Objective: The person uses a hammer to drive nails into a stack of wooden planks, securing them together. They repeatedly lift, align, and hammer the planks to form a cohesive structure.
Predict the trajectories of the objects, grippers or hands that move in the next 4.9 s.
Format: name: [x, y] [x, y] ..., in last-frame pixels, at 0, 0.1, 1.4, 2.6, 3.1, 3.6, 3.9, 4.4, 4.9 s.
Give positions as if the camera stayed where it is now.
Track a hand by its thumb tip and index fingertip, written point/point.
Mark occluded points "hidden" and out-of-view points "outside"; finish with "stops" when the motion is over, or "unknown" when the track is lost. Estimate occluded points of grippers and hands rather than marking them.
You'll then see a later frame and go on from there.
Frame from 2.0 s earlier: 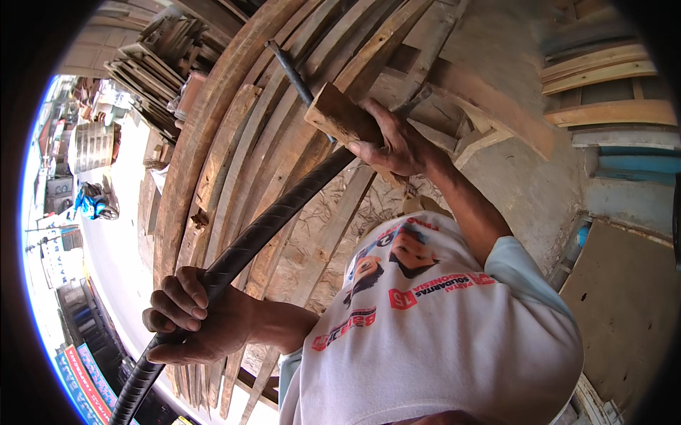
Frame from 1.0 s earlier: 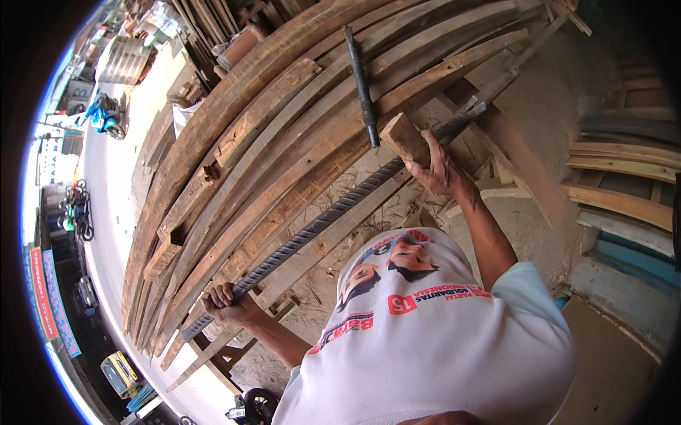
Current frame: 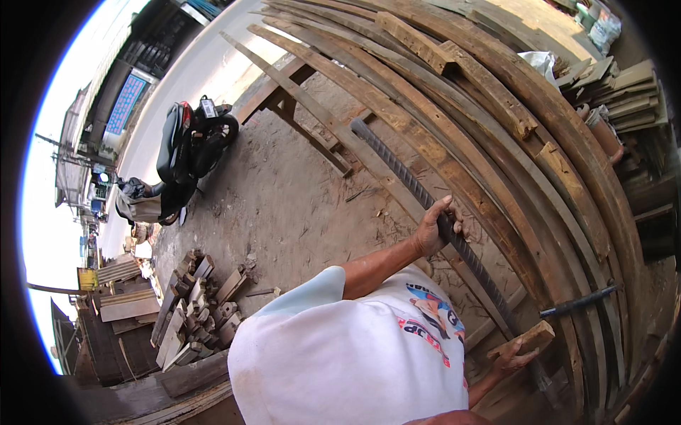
long ribbed steel crowbar: [468, 255] [481, 262] [581, 413] [407, 306] [389, 278] [363, 276] [389, 300] [424, 424] [442, 383]
small wooden block: [524, 342] [522, 348] [516, 370] [524, 371] [475, 383] [469, 416] [469, 419] outside outside
left hand: [441, 190]/[452, 209] [454, 195]/[460, 214] unknown
right hand: [521, 340]/[537, 345] [518, 347]/[533, 355] [526, 365]/[528, 375] [512, 382]/[539, 372] [474, 391]/[492, 386] [456, 414]/outside [459, 419]/outside outside [460, 390]/[451, 390]

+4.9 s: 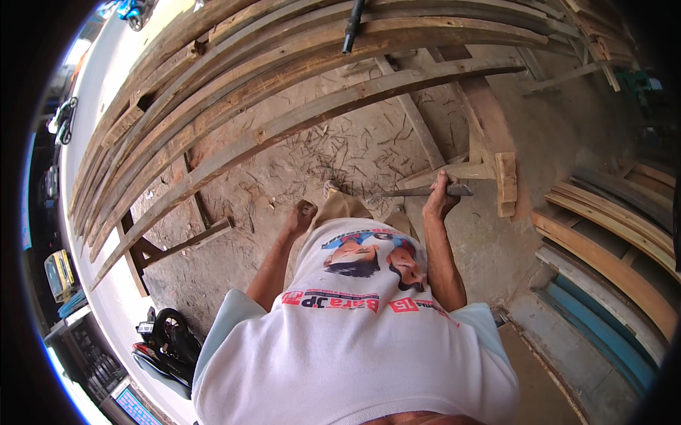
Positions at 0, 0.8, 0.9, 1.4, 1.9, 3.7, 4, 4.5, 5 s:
long ribbed steel crowbar: [426, 191] [429, 162] [429, 159] [435, 165] [439, 154] stops
long grey-brown plank with holes: [279, 127] [279, 127] [279, 127] [279, 127] [206, 173] [227, 142] [188, 129] [193, 139] [198, 140]
black-handled hammer: [355, 15] [355, 15] [355, 15] [355, 15] [355, 15] [355, 15] [363, 5] outside outside
left hand: [316, 207]/[312, 208] [288, 231]/[288, 235] [286, 238]/[285, 242] [223, 218]/[235, 219] [170, 200]/[183, 200] [154, 226]/[164, 216] [150, 225]/[160, 214] [152, 227]/[160, 217] [148, 223]/[163, 210]
right hand: [446, 172]/[443, 183] [468, 143]/[467, 148] [465, 138]/[462, 143] [456, 148]/[468, 156] [367, 136]/[372, 145] [397, 93]/[419, 113] [365, 40]/[393, 38] [368, 26]/[381, 36] [334, 33]/[355, 34]

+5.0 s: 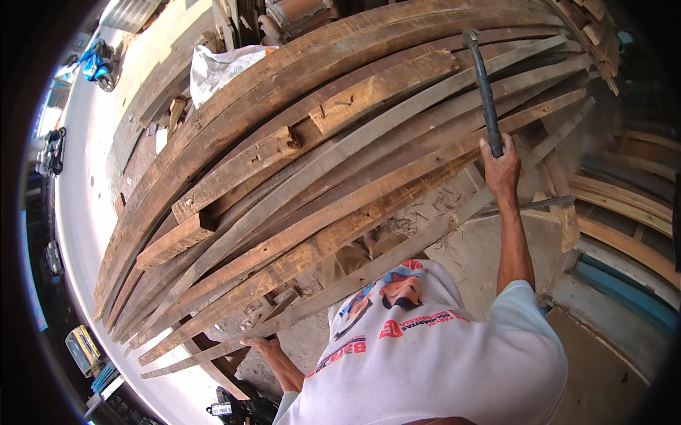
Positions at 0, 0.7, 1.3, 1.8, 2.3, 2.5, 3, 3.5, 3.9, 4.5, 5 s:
long grey-brown plank with holes: [360, 278] [321, 306] [372, 267] [352, 207] [312, 180] [283, 150] [224, 167] [174, 153] [188, 163] [185, 148] [185, 148]
black-handled hammer: [484, 91] [466, 91] stops
short thick timber offcut: [173, 242] [173, 242] [173, 242] [173, 242] [173, 242] [173, 242] [173, 242] [173, 242] [174, 251] [172, 249] [173, 262]
short timber offcut with a splintered end: [234, 170] [234, 170] [234, 170] [234, 170] [234, 170] [234, 170] [234, 170] [234, 170] [234, 170] [232, 183] [234, 196]
left hand: [240, 339]/[248, 319] [246, 344]/[255, 326] [234, 337]/[233, 330] [188, 343]/[183, 323] [147, 337]/[142, 321] [138, 308]/[134, 291] [119, 273]/[121, 252] [117, 221]/[135, 210] [199, 222]/[177, 215] [206, 213]/[177, 207] [203, 240]/[182, 235]
right hand: [481, 138]/[492, 136] [417, 265]/[404, 236] [447, 247]/[430, 219] [463, 176]/[443, 152] [378, 130]/[345, 107] [338, 101]/[300, 74] [268, 130]/[243, 76] [224, 108]/[203, 78] [238, 105]/[217, 84] [246, 191]/[225, 168] [256, 199]/[226, 176]

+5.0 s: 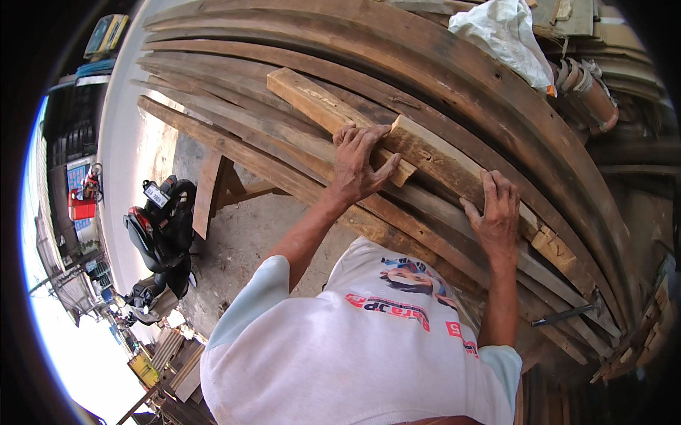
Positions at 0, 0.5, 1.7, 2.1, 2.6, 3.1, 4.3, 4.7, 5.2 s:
short timber offcut with a splintered end: [458, 172] [458, 175] [470, 181] [477, 165] stops
long rough orange-brown plank: [367, 225] [367, 225] [367, 225] [367, 225] [367, 225] [416, 206] [373, 218] [378, 226] [379, 212]
left hand: [394, 155]/[388, 127] [380, 153]/[378, 129] [432, 180]/[454, 149] [465, 187]/[468, 155] [394, 257]/[384, 242] [368, 211]/[384, 195] [313, 231]/[324, 215] [307, 239]/[327, 218] [310, 238]/[332, 222]
right hand: [468, 203]/[485, 171] [458, 201]/[486, 173] [526, 232]/[543, 224] [582, 278]/[593, 279] [525, 318]/[533, 321] [527, 305]/[524, 291] [493, 344]/[497, 330] [494, 351]/[492, 329] [507, 306]/[495, 290]

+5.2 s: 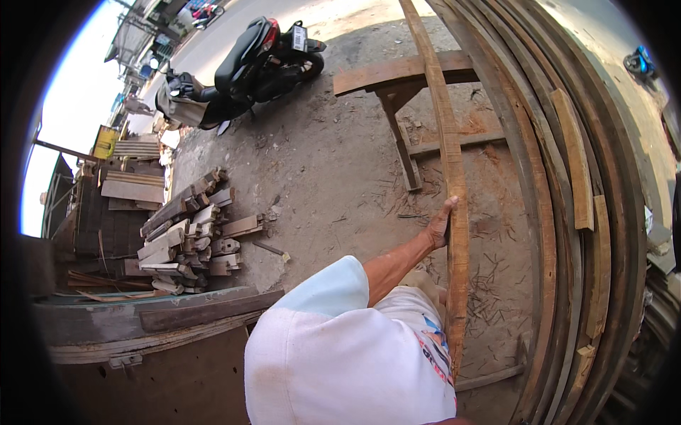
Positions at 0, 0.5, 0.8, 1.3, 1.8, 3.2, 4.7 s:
short timber offcut with a splintered end: [599, 266] [599, 266] [599, 266] [599, 266] [599, 266] [598, 248] [607, 271]
long rough orange-brown plank: [458, 244] [479, 234] [474, 231] [479, 258] [495, 258] [506, 217] [506, 236]
long reddish-brown beam: [602, 310] [602, 310] [602, 310] [602, 310] [602, 310] [602, 310] [599, 226]
left hand: [454, 197]/[466, 207] [489, 203]/[471, 206] [480, 200]/[460, 207] [486, 196]/[473, 204] [494, 189]/[478, 204] [511, 202]/[494, 214] [504, 200]/[494, 210]
right hand: [488, 402]/[487, 383] [536, 339]/[523, 330] [534, 345]/[520, 337] [501, 409]/[494, 397] [493, 415]/[484, 405] [591, 287]/[608, 289] [593, 289]/[605, 284]

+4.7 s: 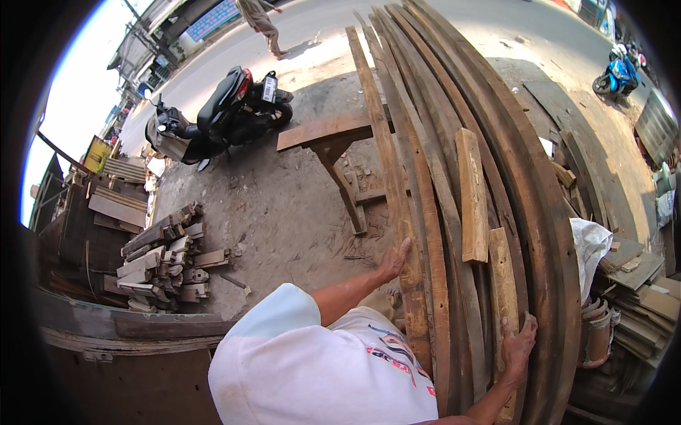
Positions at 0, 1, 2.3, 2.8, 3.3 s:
long rough orange-brown plank: [410, 271] [408, 266] [412, 198] stops
long reddish-brown beam: [516, 255] [519, 285] [522, 295] [514, 297] [514, 301]
left hand: [409, 238]/[407, 248] [405, 242]/[398, 256] [522, 293]/[520, 272] [518, 295]/[515, 275] [515, 295]/[514, 275]
right hand: [510, 319]/[530, 313] [517, 311]/[529, 317] [523, 308]/[529, 321] [513, 309]/[525, 324] [509, 306]/[522, 325]

